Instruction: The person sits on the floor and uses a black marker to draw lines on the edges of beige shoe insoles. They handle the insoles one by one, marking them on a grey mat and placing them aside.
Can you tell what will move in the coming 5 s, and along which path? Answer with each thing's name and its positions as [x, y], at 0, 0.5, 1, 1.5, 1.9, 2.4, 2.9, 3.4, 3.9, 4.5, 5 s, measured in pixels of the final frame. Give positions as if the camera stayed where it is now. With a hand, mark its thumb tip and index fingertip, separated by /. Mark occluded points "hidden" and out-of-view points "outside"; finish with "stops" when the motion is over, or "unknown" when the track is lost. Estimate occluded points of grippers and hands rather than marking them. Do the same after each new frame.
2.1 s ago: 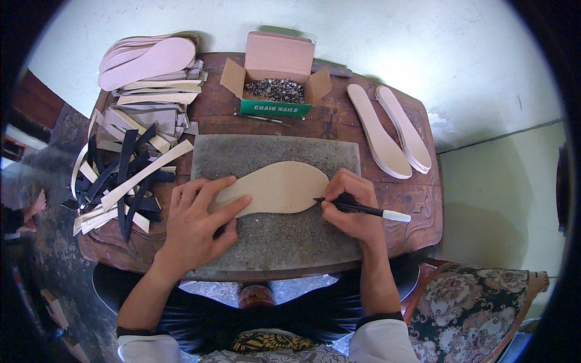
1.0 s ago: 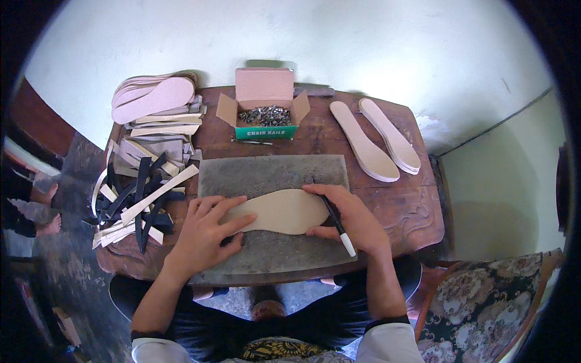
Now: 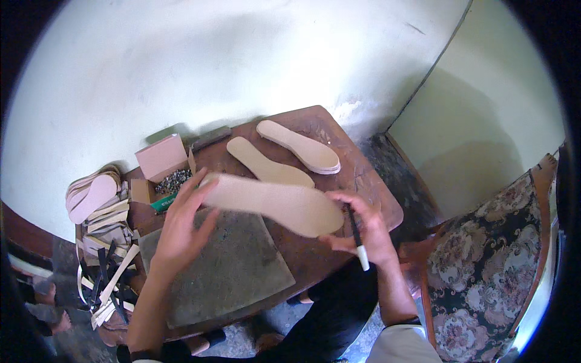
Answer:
black marker with white cap: [357, 237] [344, 172] [366, 179] [190, 173] [126, 167] [122, 158] [132, 138] [230, 218] [251, 226] [253, 269] [256, 273]
beige shoe insole: [274, 203] [302, 145] [295, 143] stops
beige shoe insole: [93, 199] [93, 199] [93, 199] [97, 198] [107, 192] [113, 192] [110, 201] [199, 275] [216, 282] [214, 290] [215, 290]
left hand: [216, 212]/[217, 179] [263, 134]/[269, 118] [249, 201]/[259, 179] [82, 222]/[82, 214] [91, 217]/[85, 210] [90, 213]/[87, 207] [77, 226]/[78, 213] [164, 289]/[166, 283] [212, 305]/[206, 278] [215, 312]/[208, 285] [218, 313]/[210, 286]
right hand: [324, 240]/[332, 195] [325, 174]/[336, 147] [341, 153]/[341, 144] [176, 187]/[163, 185] [127, 176]/[136, 169] [129, 167]/[134, 162] [124, 166]/[130, 157] [219, 239]/[219, 227] [227, 232]/[223, 226] [228, 273]/[229, 264] [227, 276]/[230, 267]

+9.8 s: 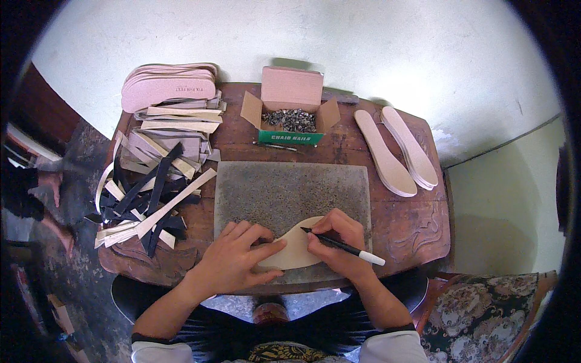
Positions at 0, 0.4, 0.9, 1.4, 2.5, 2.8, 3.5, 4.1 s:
black marker with white cap: [343, 246] [343, 245] [357, 242] stops
right hand: [308, 238]/[319, 232] [308, 238]/[319, 232] [325, 231]/[333, 224] stops

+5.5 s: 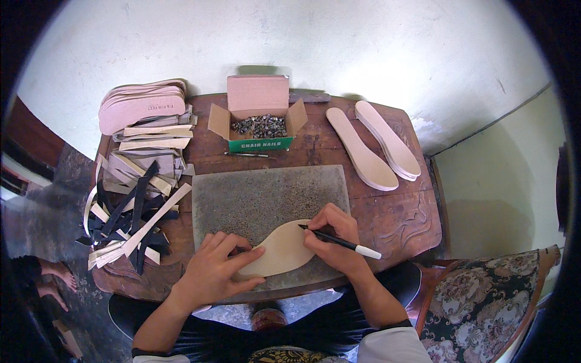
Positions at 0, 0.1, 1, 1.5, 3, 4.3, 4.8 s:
black marker with white cap: [340, 241] [339, 242] [339, 241] [338, 241] [329, 260] [326, 256] [326, 256]
beige shoe insole: [270, 256] [270, 256] [270, 255] [270, 255] [259, 233] stops
left hand: [257, 284]/[263, 252] [257, 283]/[262, 252] [257, 284]/[262, 252] [257, 284]/[262, 252] [239, 262]/[245, 237] stops
right hand: [306, 233]/[316, 229] [306, 233]/[315, 229] [307, 232]/[316, 228] [307, 232]/[316, 228] [295, 247]/[301, 240] [289, 254]/[299, 248] [289, 254]/[299, 248]

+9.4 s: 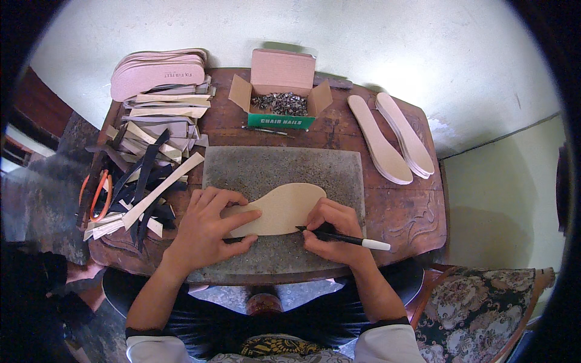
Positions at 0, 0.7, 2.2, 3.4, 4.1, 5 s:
black marker with white cap: [344, 238] [342, 238] [344, 237] [358, 222] stops
right hand: [305, 234]/[316, 229] [305, 234]/[315, 229] [307, 234]/[317, 228] [320, 225]/[329, 219] stops

